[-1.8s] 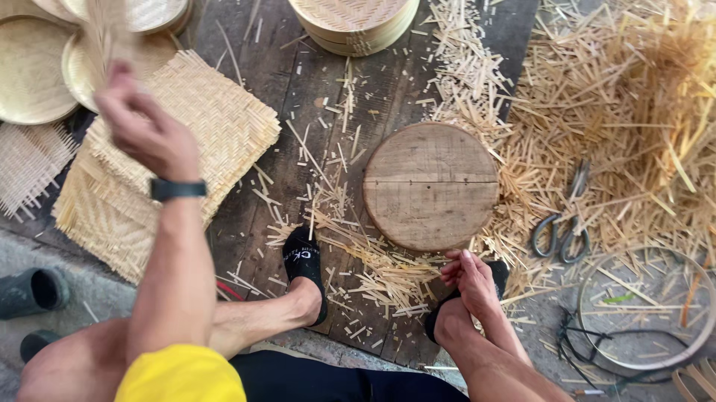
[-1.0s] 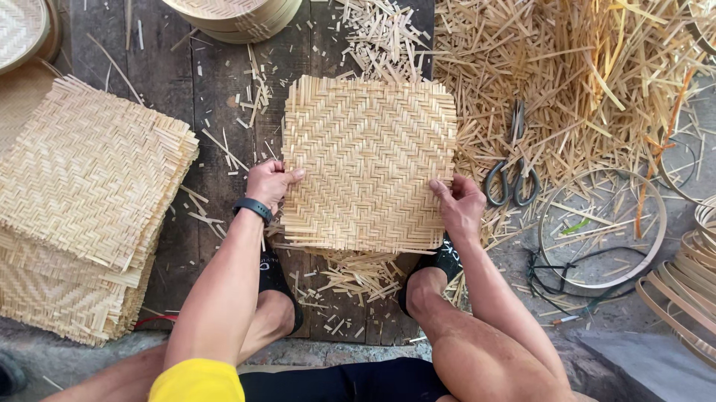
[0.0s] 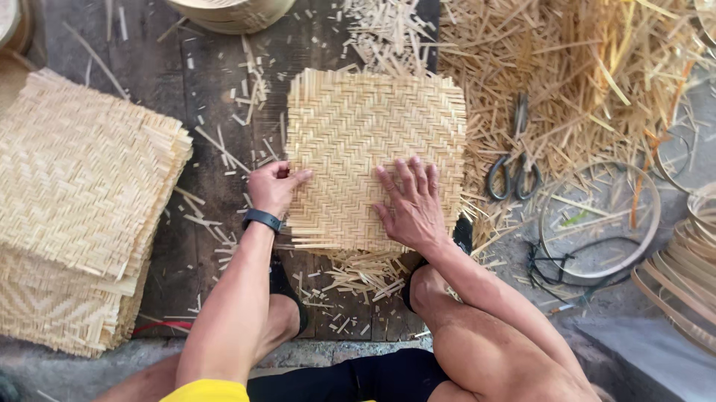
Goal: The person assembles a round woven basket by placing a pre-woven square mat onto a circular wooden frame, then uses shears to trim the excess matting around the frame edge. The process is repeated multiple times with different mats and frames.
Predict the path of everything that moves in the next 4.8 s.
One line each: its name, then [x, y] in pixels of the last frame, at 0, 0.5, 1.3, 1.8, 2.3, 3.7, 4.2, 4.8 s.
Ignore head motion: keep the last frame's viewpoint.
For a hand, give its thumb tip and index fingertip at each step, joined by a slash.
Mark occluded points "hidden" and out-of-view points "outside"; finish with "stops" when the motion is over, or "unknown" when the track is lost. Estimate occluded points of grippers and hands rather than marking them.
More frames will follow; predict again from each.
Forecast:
square woven bamboo mat: [376, 161] [342, 171] [372, 172] stops
thin bamboo hoop: [600, 220] [615, 244] hidden [651, 369] outside [388, 401] [372, 199] [372, 193]
left hand: [306, 171]/[294, 166] [287, 186]/[276, 178] [468, 278]/[498, 236] [415, 276]/[420, 264] [384, 239]/[416, 259] [267, 146]/[278, 173] [299, 163]/[293, 148] [294, 169]/[290, 159]
right hand: [373, 205]/[378, 167] [529, 244]/[546, 241] outside outside [446, 236]/[517, 218] [523, 146]/[511, 175] [451, 169]/[458, 160] [446, 163]/[451, 158]

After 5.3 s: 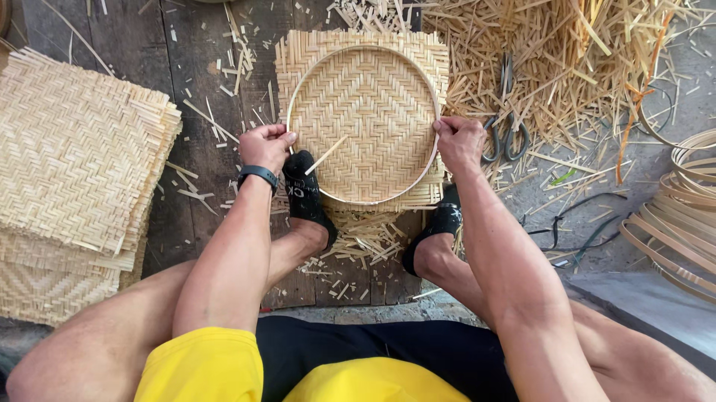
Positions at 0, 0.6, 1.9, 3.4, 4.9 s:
square woven bamboo mat: [361, 121] [361, 121] [363, 135] [368, 134] [349, 126]
thin bamboo hoop: [364, 124] [365, 123] [363, 141] [367, 144] [349, 121]
left hand: [294, 133]/[287, 127] [295, 132]/[286, 124] [362, 52]/[354, 67] [290, 87]/[300, 129] [236, 105]/[267, 99]
right hand: [437, 121]/[443, 119] [428, 124]/[435, 113] [405, 51]/[408, 59] [323, 153]/[329, 111] [478, 112]/[445, 115]

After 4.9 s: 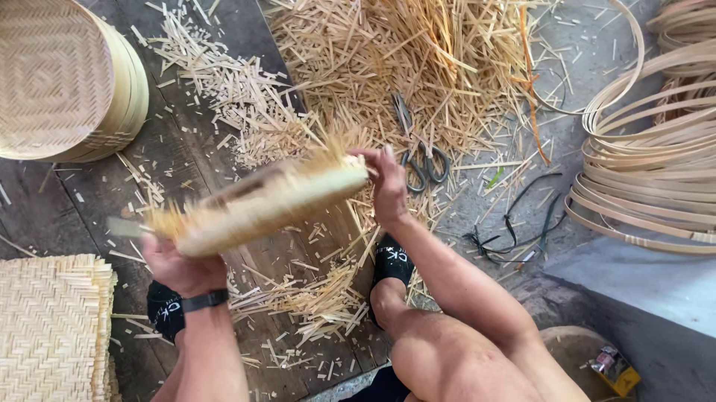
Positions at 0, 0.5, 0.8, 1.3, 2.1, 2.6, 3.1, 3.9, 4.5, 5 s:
square woven bamboo mat: [268, 207] [304, 211] [301, 216] [301, 230] [286, 231] [295, 223] stops
thin bamboo hoop: [268, 201] [304, 211] [301, 216] [301, 230] [286, 231] [295, 223] stops
round wooden frame: [257, 190] [302, 212] [300, 216] [302, 229] [286, 231] [296, 223] [299, 220] [298, 224] stops
black-handled metal shears: [415, 147] [415, 147] [415, 147] [413, 134] [406, 183] [384, 191] [373, 175] [378, 164] [352, 174] [345, 170]
left hand: [153, 231]/[182, 213] [265, 219]/[229, 218] [293, 238]/[248, 220] [305, 223]/[258, 209] [337, 226]/[282, 198] [339, 222]/[297, 194] [345, 223]/[306, 190] [332, 256]/[324, 209] [341, 217]/[295, 201] [339, 242]/[305, 205]
right hand: [382, 150]/[357, 160] [343, 188]/[351, 160] [299, 205]/[272, 175] [395, 164]/[403, 152] [417, 189]/[420, 184] [389, 205]/[410, 193] [384, 184]/[401, 169] [388, 177]/[401, 168] [366, 187]/[378, 160] [367, 180]/[373, 159]

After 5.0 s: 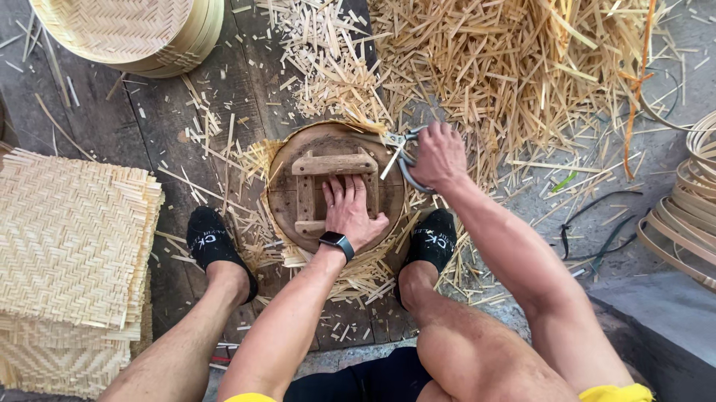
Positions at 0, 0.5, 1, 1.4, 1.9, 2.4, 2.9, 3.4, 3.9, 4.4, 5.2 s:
thin bamboo hoop: [338, 190] [337, 193] [333, 191] [335, 192] [336, 191] [336, 194] [335, 192] [337, 193] [338, 197] [337, 201] [338, 210]
round wooden frame: [338, 191] [337, 193] [334, 192] [335, 193] [336, 192] [335, 194] [335, 192] [337, 193] [338, 197] [337, 201] [338, 210]
black-handled metal shears: [402, 145] [402, 146] [406, 144] [398, 146] [411, 151] [421, 155] [420, 152] [430, 157] [416, 151] [410, 152] [482, 131]
left hand: [380, 218]/[353, 173] [362, 238]/[359, 187] [349, 247]/[357, 194] [379, 201]/[338, 157] [367, 227]/[357, 170] [350, 238]/[369, 188] [359, 225]/[350, 180] [369, 224]/[348, 177] [357, 242]/[356, 190] [341, 256]/[358, 204] [349, 145]/[344, 138]
right hand: [422, 160]/[434, 139] [424, 152]/[433, 141] [426, 151]/[436, 144] [411, 153]/[429, 140] [422, 156]/[438, 148] [430, 163]/[451, 165] [434, 159]/[455, 164] [434, 164]/[453, 151] [426, 163]/[445, 148] [427, 168]/[442, 145] [409, 194]/[414, 195]

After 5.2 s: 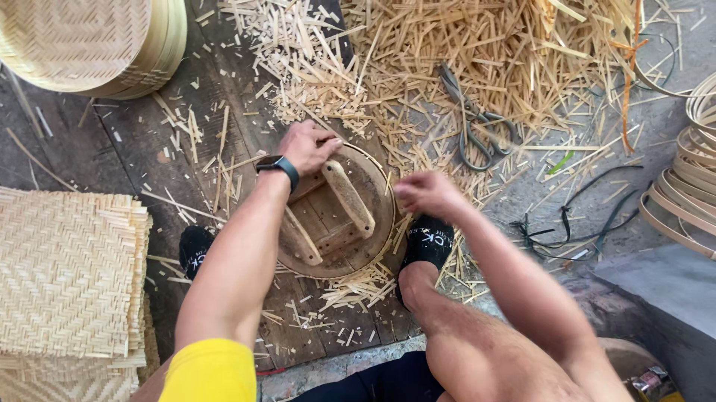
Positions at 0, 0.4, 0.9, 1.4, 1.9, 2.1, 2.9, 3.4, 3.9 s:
square woven bamboo mat: hidden hidden hidden hidden hidden [319, 128] [273, 156] [310, 168] [156, 8]
thin bamboo hoop: [330, 210] [326, 212] [324, 206] [332, 173] [317, 168] [317, 140] [271, 157] [310, 168] [151, 8]
round wooden frame: [330, 210] [328, 211] [323, 206] [328, 175] [308, 171] [314, 174] [367, 171] [338, 167] [309, 163]
left hand: [334, 143]/[328, 136] [344, 145]/[335, 138] [262, 180]/[260, 181] [319, 237]/[314, 233] [299, 223]/[287, 216] [315, 213]/[282, 195] [156, 137]/[179, 146] [392, 216]/[378, 178] [178, 116]/[189, 99]
right hand: [401, 188]/[406, 187] [386, 194]/[394, 196] [386, 207]/[392, 204] [394, 189]/[398, 191] [388, 168]/[401, 145] [358, 152]/[337, 130] [410, 167]/[373, 181] [406, 203]/[408, 206] [405, 204]/[408, 203]

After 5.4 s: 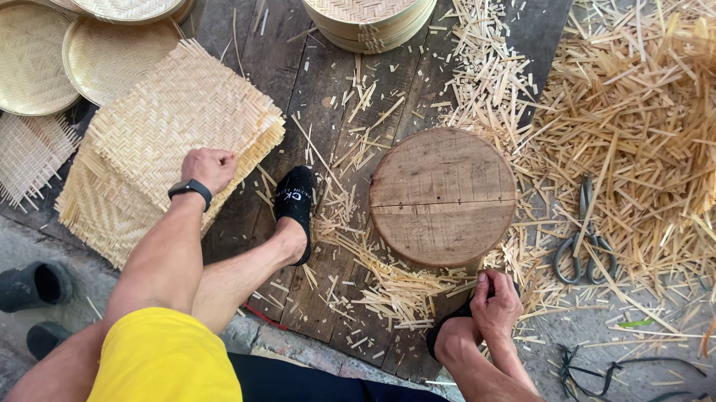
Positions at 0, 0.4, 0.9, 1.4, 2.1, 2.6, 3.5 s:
square woven bamboo mat: [182, 125] [193, 130] [128, 42] [452, 209] [441, 203] [496, 238] [417, 203]
left hand: [234, 160]/[236, 159] [245, 188]/[222, 164] [133, 89]/[129, 68] [396, 290]/[415, 269] [370, 192]/[364, 186] [453, 283]/[446, 284] [367, 199]/[341, 163]
right hand: [482, 273]/[485, 274] [483, 274]/[484, 274] [482, 273]/[484, 274] [533, 240]/[516, 236] [475, 235]/[512, 218] [435, 246]/[449, 213] outside

